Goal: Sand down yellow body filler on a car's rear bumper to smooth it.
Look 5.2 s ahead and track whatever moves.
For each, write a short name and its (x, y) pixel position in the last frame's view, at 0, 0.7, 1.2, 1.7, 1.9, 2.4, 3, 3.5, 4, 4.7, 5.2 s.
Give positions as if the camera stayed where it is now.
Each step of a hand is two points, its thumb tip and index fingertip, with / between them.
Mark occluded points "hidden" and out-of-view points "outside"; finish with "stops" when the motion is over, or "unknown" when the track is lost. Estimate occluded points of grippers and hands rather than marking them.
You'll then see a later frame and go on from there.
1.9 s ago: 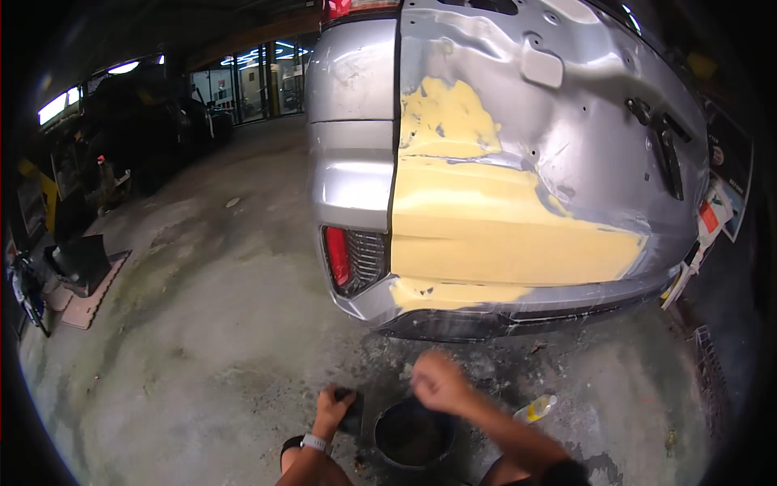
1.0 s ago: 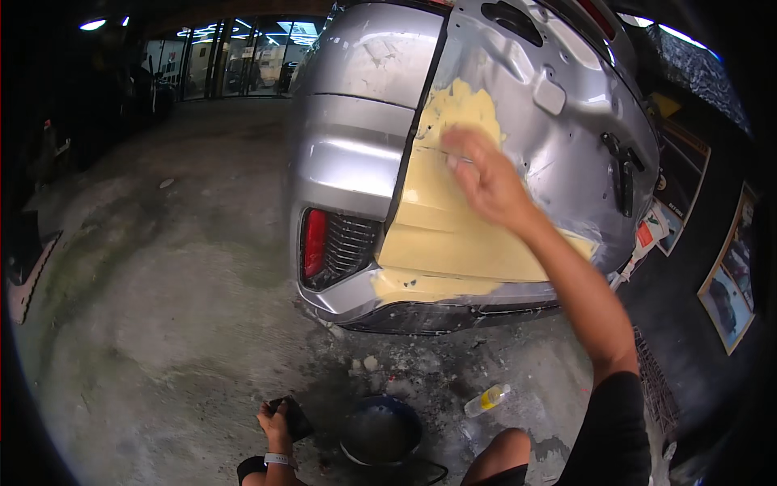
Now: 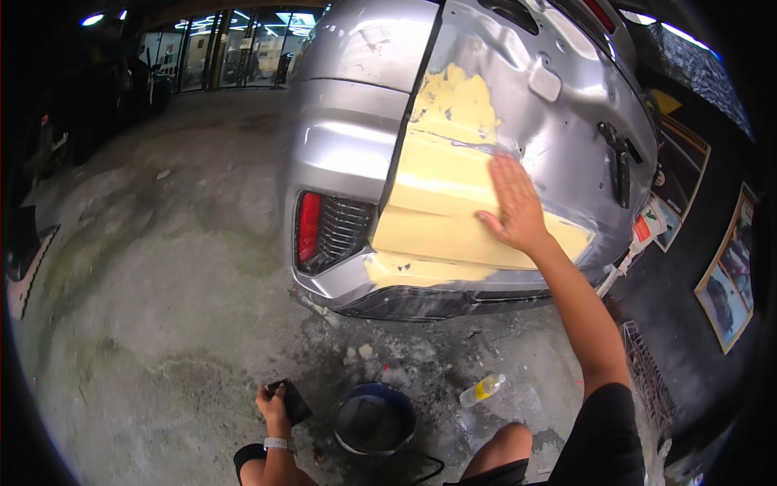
dark sanding block wrapped in sandpaper: (289, 402) (292, 403) (285, 407) (343, 399) (288, 424) (307, 414) (305, 419) (364, 415) (344, 409) (342, 425) (346, 425)
left hand: (279, 382)/(275, 381) (282, 381)/(278, 384) (267, 390)/(265, 387) (351, 372)/(343, 371) (284, 395)/(282, 393) (295, 388)/(298, 379) (298, 388)/(300, 388) (330, 379)/(324, 387) (326, 381)/(330, 384) (330, 390)/(350, 401) (330, 386)/(351, 401)
right hand: (476, 212)/(487, 161) (398, 239)/(420, 190) (347, 435)/(346, 412) (403, 416)/(406, 400) (340, 429)/(343, 411) (350, 438)/(350, 413) (343, 441)/(341, 419) (354, 420)/(360, 392) (354, 404)/(363, 386) (345, 452)/(339, 408) (352, 449)/(342, 414)

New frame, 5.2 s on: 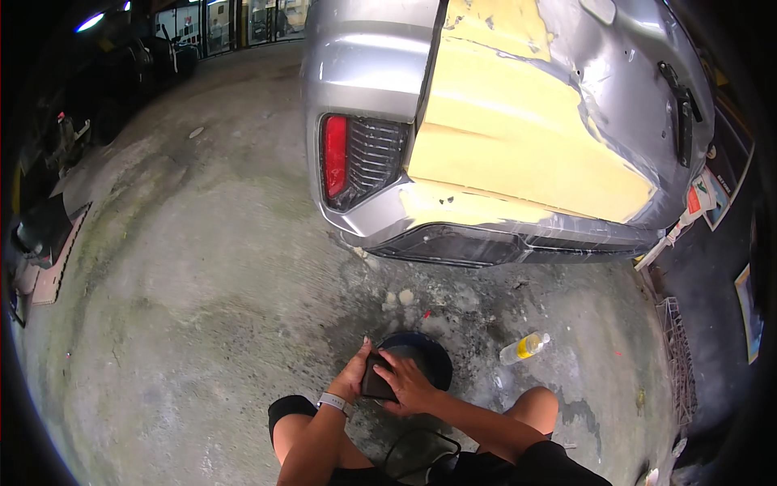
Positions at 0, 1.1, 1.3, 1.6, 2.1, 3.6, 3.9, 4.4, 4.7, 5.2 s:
dark sanding block wrapped in sandpaper: (379, 377) (460, 311) (551, 160) (464, 103) (497, 107) (444, 108) (561, 153) (528, 131) (494, 123) (549, 144)
left hand: (365, 333)/(387, 350) (353, 38)/(344, 40) (372, 24)/(351, 25) (373, 19)/(349, 24) (377, 18)/(353, 22) (351, 19)/(329, 25) (358, 19)/(334, 25) (352, 19)/(328, 25) (361, 19)/(336, 24) (367, 18)/(344, 23)
right hand: (382, 403)/(374, 365) (464, 331)/(447, 292) (550, 191)/(535, 145) (468, 139)/(434, 95) (493, 145)/(464, 96) (456, 141)/(427, 114) (546, 168)/(538, 145) (520, 155)/(505, 126) (477, 145)/(458, 114) (534, 163)/(524, 137)

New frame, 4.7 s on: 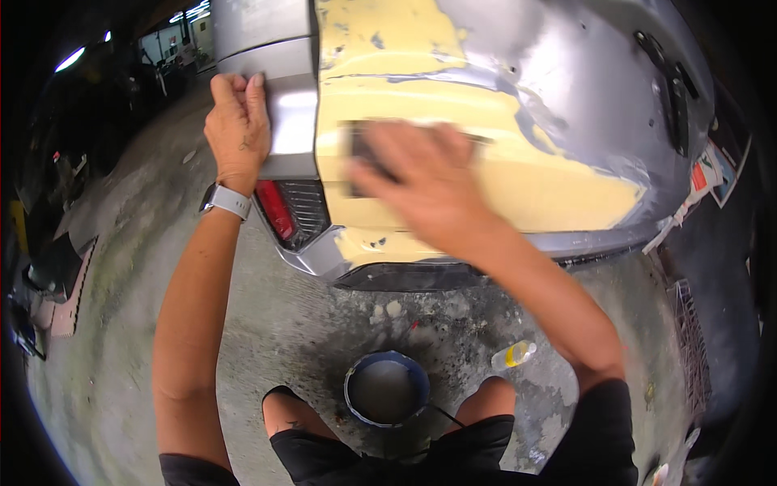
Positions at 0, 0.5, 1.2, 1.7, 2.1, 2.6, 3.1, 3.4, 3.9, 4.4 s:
dark sanding block wrapped in sandpaper: (404, 160) (476, 171) (333, 169) (332, 171) (393, 176) (391, 175) (406, 177) (399, 171) (406, 170) (382, 159)
right hand: (390, 188)/(358, 163) (463, 193)/(438, 172) (338, 197)/(304, 173) (342, 197)/(303, 180) (382, 203)/(354, 182) (383, 202)/(354, 180) (396, 201)/(367, 184) (397, 198)/(363, 180) (404, 195)/(371, 176) (384, 184)/(349, 163)

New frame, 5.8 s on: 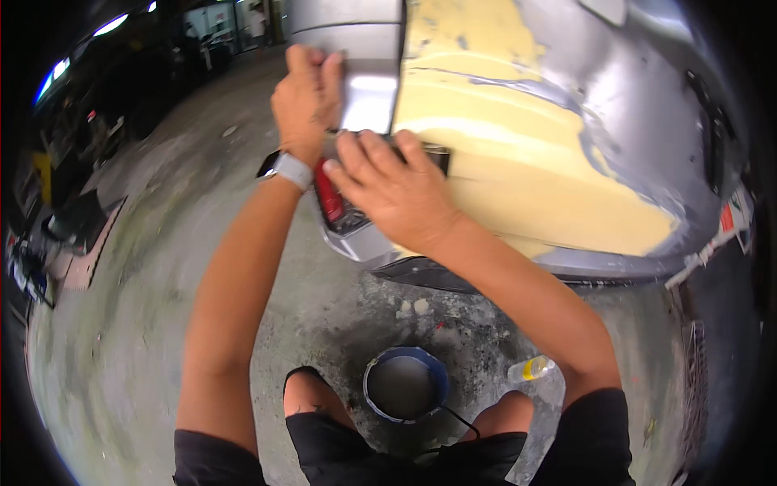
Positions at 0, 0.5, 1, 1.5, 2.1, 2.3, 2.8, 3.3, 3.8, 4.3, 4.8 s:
dark sanding block wrapped in sandpaper: (386, 162) (436, 160) (540, 186) (571, 205) (518, 194) (401, 161) (407, 165) (425, 160) (447, 157) (512, 172) (562, 195)
right hand: (387, 186)/(353, 162) (422, 186)/(390, 159) (521, 207)/(507, 182) (550, 218)/(542, 195) (505, 211)/(486, 189) (402, 188)/(372, 163) (405, 191)/(378, 164) (409, 184)/(380, 160) (431, 181)/(400, 153) (495, 195)/(475, 165) (542, 215)/(532, 185)

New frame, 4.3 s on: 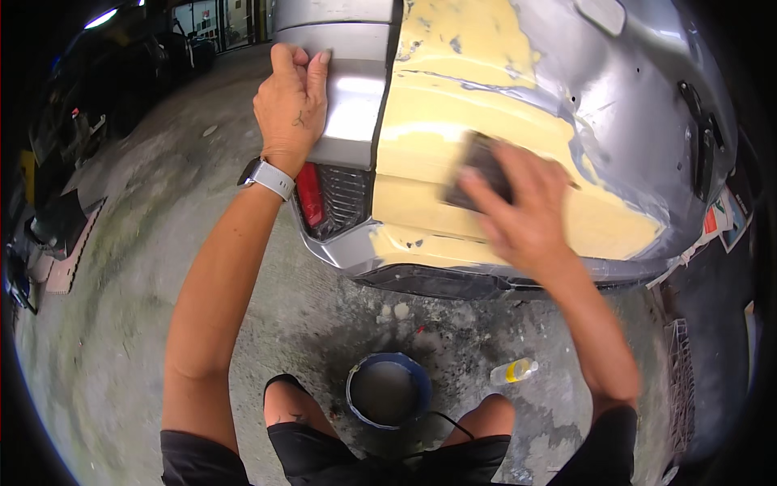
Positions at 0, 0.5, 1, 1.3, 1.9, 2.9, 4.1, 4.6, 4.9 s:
dark sanding block wrapped in sandpaper: (498, 177) (548, 200) (509, 193) (403, 167) (380, 155) (343, 392) (315, 365) (318, 366) (339, 377)
left hand: (325, 53)/(299, 59) (320, 54)/(296, 61) (315, 55)/(292, 63) (319, 53)/(295, 61) (317, 52)/(291, 62) (339, 366)/(339, 356) (305, 338)/(306, 334) (313, 339)/(311, 337) (341, 348)/(337, 341)
right hand: (480, 201)/(459, 171) (528, 220)/(518, 191) (489, 214)/(473, 190) (389, 192)/(359, 166) (362, 183)/(343, 152) (352, 383)/(350, 371) (490, 180)/(525, 119) (465, 306)/(493, 279) (392, 401)/(400, 382)

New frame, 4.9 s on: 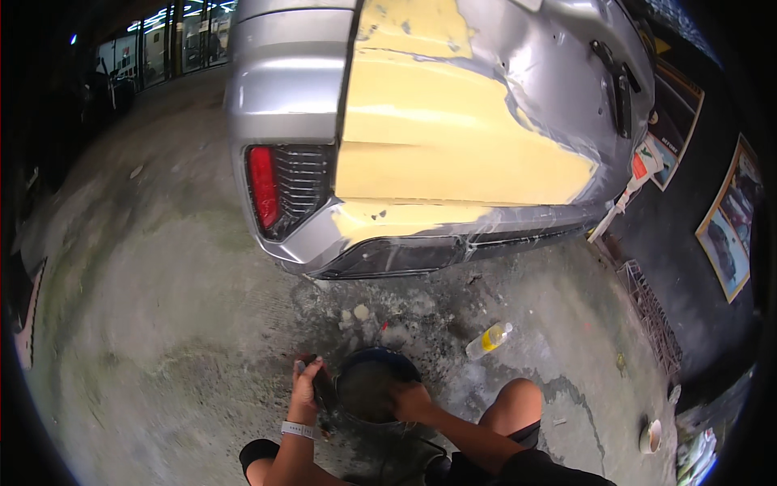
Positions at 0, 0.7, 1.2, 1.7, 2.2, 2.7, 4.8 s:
dark sanding block wrapped in sandpaper: (322, 388) (371, 393) (354, 390) (354, 390) (368, 395) (483, 200) (471, 165)
left hand: (316, 357)/(308, 351) (373, 365)/(366, 366) (342, 366)/(353, 370) (412, 171)/(408, 106) (407, 55)/(396, 40) (393, 51)/(381, 40) (398, 48)/(383, 40)
right hand: (381, 399)/(383, 378) (367, 388)/(373, 374) (354, 398)/(365, 377) (349, 397)/(361, 377) (361, 385)/(359, 383) (481, 230)/(477, 193) (457, 184)/(440, 166)

